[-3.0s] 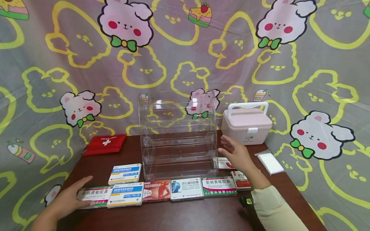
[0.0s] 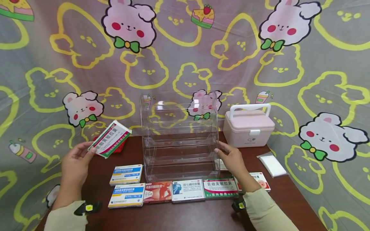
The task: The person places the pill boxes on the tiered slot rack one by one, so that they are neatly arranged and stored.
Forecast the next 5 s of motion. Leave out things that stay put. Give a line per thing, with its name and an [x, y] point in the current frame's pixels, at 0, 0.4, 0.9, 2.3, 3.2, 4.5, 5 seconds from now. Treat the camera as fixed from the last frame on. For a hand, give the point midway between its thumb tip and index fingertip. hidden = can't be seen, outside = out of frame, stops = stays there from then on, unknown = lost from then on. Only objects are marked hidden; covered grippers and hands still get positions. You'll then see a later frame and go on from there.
white, green and magenta pill box: [110, 139] [133, 109] [173, 93] [197, 99] stops
left hand: [93, 145] [117, 115] [157, 93] [183, 92] [159, 105] [119, 172] [118, 172]

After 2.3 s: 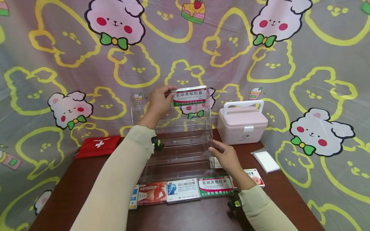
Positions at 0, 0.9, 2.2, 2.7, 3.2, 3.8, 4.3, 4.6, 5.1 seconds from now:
white, blue and yellow pill box: [120, 179] [120, 179] [120, 179] [118, 176] [116, 174] [113, 170] [112, 167] [108, 157] [104, 119]
left hand: [175, 90] [151, 105] [111, 175] [110, 175] [108, 173] [104, 170] [98, 165] [92, 157] [89, 120]

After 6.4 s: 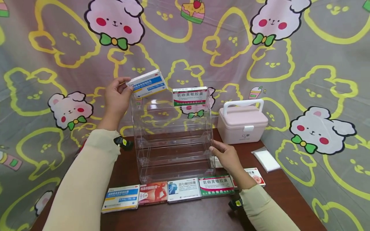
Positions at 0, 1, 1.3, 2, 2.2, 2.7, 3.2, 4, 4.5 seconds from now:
white, blue and yellow pill box: [147, 84] [151, 97] stops
white, blue and yellow pill box: [121, 198] [121, 198] [121, 198] [121, 198] [121, 198] [121, 198] [120, 199] [116, 198] [111, 191]
left hand: [131, 83] [137, 90] [136, 91] [119, 122] [116, 148] [109, 191] [109, 196] [107, 198] [102, 195]

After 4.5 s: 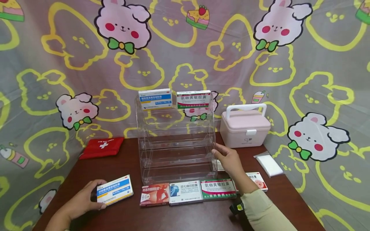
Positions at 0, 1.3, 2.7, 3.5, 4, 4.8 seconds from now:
white, blue and yellow pill box: [114, 191] [105, 166] [178, 109] [192, 114] stops
left hand: [105, 195] [87, 169] [165, 108] [179, 109] [182, 110] [166, 118]

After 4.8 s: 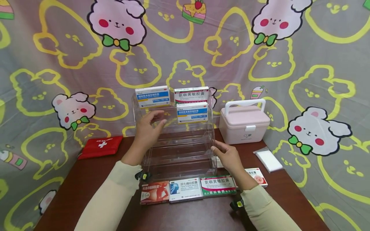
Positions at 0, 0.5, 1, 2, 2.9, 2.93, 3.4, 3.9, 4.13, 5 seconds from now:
left hand: [164, 116] [141, 150] [146, 183] [147, 195] [142, 195] [142, 195] [143, 198] [143, 198] [144, 197] [141, 202]

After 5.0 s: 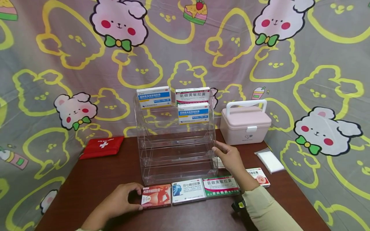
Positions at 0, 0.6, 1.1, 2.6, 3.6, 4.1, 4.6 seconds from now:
red pill box: [156, 196] [148, 198] [146, 199] [132, 181] [153, 104] [157, 113] [158, 117]
left hand: [141, 203] [140, 201] [140, 202] [120, 176] [139, 104] [146, 107] [148, 111]

